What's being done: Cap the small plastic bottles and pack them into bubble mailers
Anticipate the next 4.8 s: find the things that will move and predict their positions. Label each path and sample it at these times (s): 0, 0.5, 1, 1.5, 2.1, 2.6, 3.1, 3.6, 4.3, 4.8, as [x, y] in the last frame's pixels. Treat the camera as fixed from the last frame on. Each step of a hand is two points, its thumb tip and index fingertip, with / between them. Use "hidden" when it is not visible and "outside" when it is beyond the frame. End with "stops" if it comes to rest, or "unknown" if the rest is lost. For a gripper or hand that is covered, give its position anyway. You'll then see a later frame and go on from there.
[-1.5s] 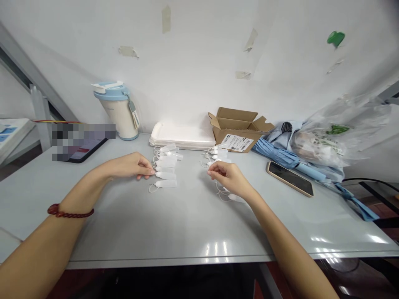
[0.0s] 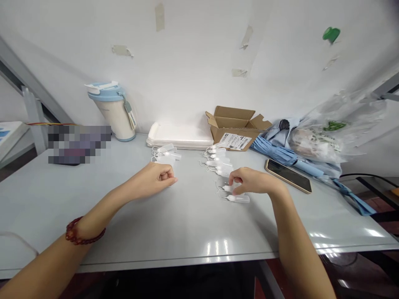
small clear bottle with white cap: [233, 189] [223, 177] [208, 174] [205, 179] [204, 181] [203, 180] [202, 184] [201, 186] [201, 175] [198, 178]
left hand: [177, 180]/[168, 185] [181, 182]/[174, 188] [185, 178]/[189, 169] [190, 177]/[188, 185] [190, 177]/[188, 185] [189, 178]/[188, 184] [189, 182]/[188, 188] [191, 184]/[190, 191] [185, 173]/[184, 183] [185, 177]/[182, 187]
right hand: [235, 193]/[232, 189] [222, 181]/[219, 178] [206, 174]/[201, 180] [203, 178]/[199, 185] [202, 178]/[200, 187] [201, 179]/[201, 188] [200, 181]/[199, 193] [198, 181]/[191, 188] [200, 176]/[195, 176] [196, 181]/[191, 178]

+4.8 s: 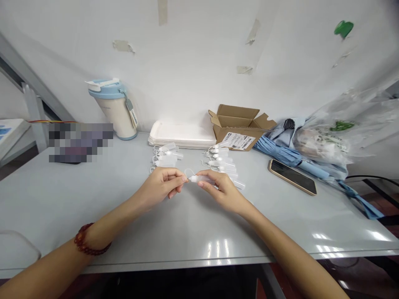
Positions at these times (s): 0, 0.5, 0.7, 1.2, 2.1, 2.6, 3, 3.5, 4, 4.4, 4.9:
small clear bottle with white cap: [201, 179] [204, 177] [203, 178] [208, 171] [165, 166] [165, 170] stops
small clear bottle with white cap: hidden hidden hidden hidden hidden hidden hidden [233, 182] [211, 183] [210, 185] [209, 191]
left hand: [187, 177]/[184, 188] [186, 172]/[185, 183] [189, 177]/[187, 183] [182, 167]/[178, 177] [155, 162]/[149, 169] [157, 167]/[152, 174] [155, 156]/[147, 166] [183, 174]/[176, 184] [190, 183]/[193, 175] [191, 182]/[192, 189] [193, 180]/[189, 195]
right hand: [199, 182]/[193, 178] [202, 179]/[196, 177] [201, 180]/[195, 179] [206, 175]/[200, 172] [215, 167]/[212, 171] [226, 168]/[224, 175] [230, 178]/[231, 178] [235, 185]/[236, 185] [212, 186]/[209, 186] [209, 185]/[212, 193] [208, 187]/[208, 200]

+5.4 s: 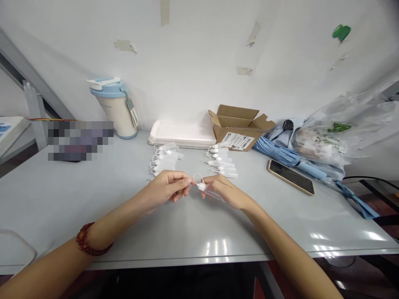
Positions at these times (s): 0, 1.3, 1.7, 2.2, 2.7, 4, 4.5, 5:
small clear bottle with white cap: [209, 191] [206, 177] [204, 177] [203, 178] [207, 175] [203, 179] [201, 183] [176, 183]
left hand: [193, 179]/[192, 192] [191, 176]/[188, 185] [189, 176]/[186, 186] [189, 178]/[186, 187] [191, 179]/[191, 178] [191, 181]/[187, 183] [189, 186]/[186, 190] [162, 186]/[157, 191]
right hand: [208, 185]/[207, 199] [200, 181]/[199, 182] [202, 176]/[200, 180] [201, 177]/[198, 182] [203, 177]/[200, 176] [200, 183]/[199, 180] [196, 187]/[196, 184] [219, 201]/[219, 191]

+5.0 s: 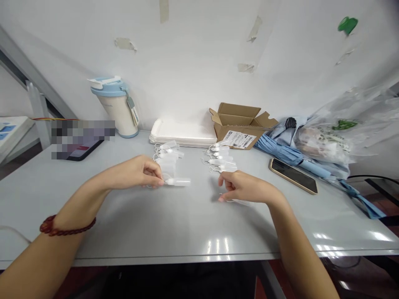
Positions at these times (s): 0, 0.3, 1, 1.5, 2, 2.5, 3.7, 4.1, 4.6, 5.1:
small clear bottle with white cap: [177, 181] [166, 175] stops
small clear bottle with white cap: hidden [241, 199] [225, 184] [208, 181] [205, 187] [204, 180] [203, 183] [203, 183] [202, 184] [203, 172]
left hand: [163, 185]/[158, 189] [152, 176]/[148, 183] [153, 145]/[152, 160] [186, 174]/[189, 168] [189, 181]/[190, 184] [190, 181]/[191, 185] [191, 178]/[191, 190] [191, 178]/[187, 192] [192, 182]/[191, 192] [184, 170]/[180, 182]
right hand: [219, 200]/[220, 189] [237, 205]/[238, 194] [222, 187]/[222, 185] [203, 184]/[202, 184] [199, 188]/[195, 190] [202, 178]/[200, 189] [200, 181]/[201, 193] [199, 181]/[206, 195] [197, 183]/[204, 197] [203, 175]/[199, 176]

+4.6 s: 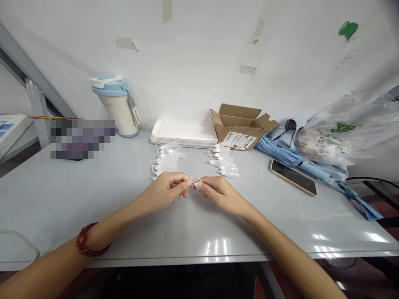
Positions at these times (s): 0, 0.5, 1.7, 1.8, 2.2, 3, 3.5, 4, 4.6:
small clear bottle with white cap: [203, 185] [204, 173] [202, 176] [202, 175] [202, 174] [203, 175] [175, 148] [169, 148] [169, 148]
left hand: [193, 182]/[192, 193] [185, 170]/[181, 182] [187, 174]/[182, 186] [184, 171]/[182, 185] [187, 173]/[184, 182] [186, 174]/[184, 181] [164, 150]/[163, 154] [159, 150]/[159, 151] [153, 147]/[153, 143]
right hand: [198, 183]/[205, 198] [204, 176]/[200, 177] [202, 179]/[197, 178] [203, 178]/[197, 176] [203, 178]/[198, 174] [204, 178]/[198, 175] [212, 171]/[208, 166] [224, 167]/[220, 164] [225, 172]/[222, 168]

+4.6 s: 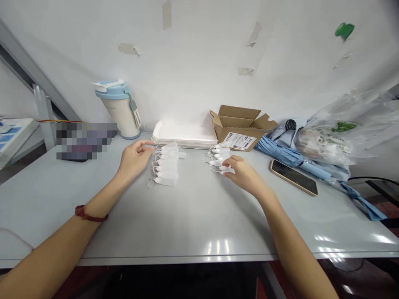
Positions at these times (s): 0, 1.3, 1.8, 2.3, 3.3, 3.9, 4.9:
small clear bottle with white cap: [227, 170] [220, 169] [210, 179] [206, 181] [206, 181] [204, 183] [202, 175]
left hand: [154, 148]/[154, 145] [176, 167]/[182, 165] [186, 171]/[188, 173] [190, 176]/[191, 183] [191, 177]/[191, 184] [190, 180]/[191, 187] [188, 174]/[186, 182]
right hand: [225, 173]/[222, 168] [217, 171]/[212, 172] [205, 178]/[198, 180] [202, 180]/[194, 181] [200, 181]/[197, 178] [199, 182]/[199, 175] [202, 179]/[201, 174]

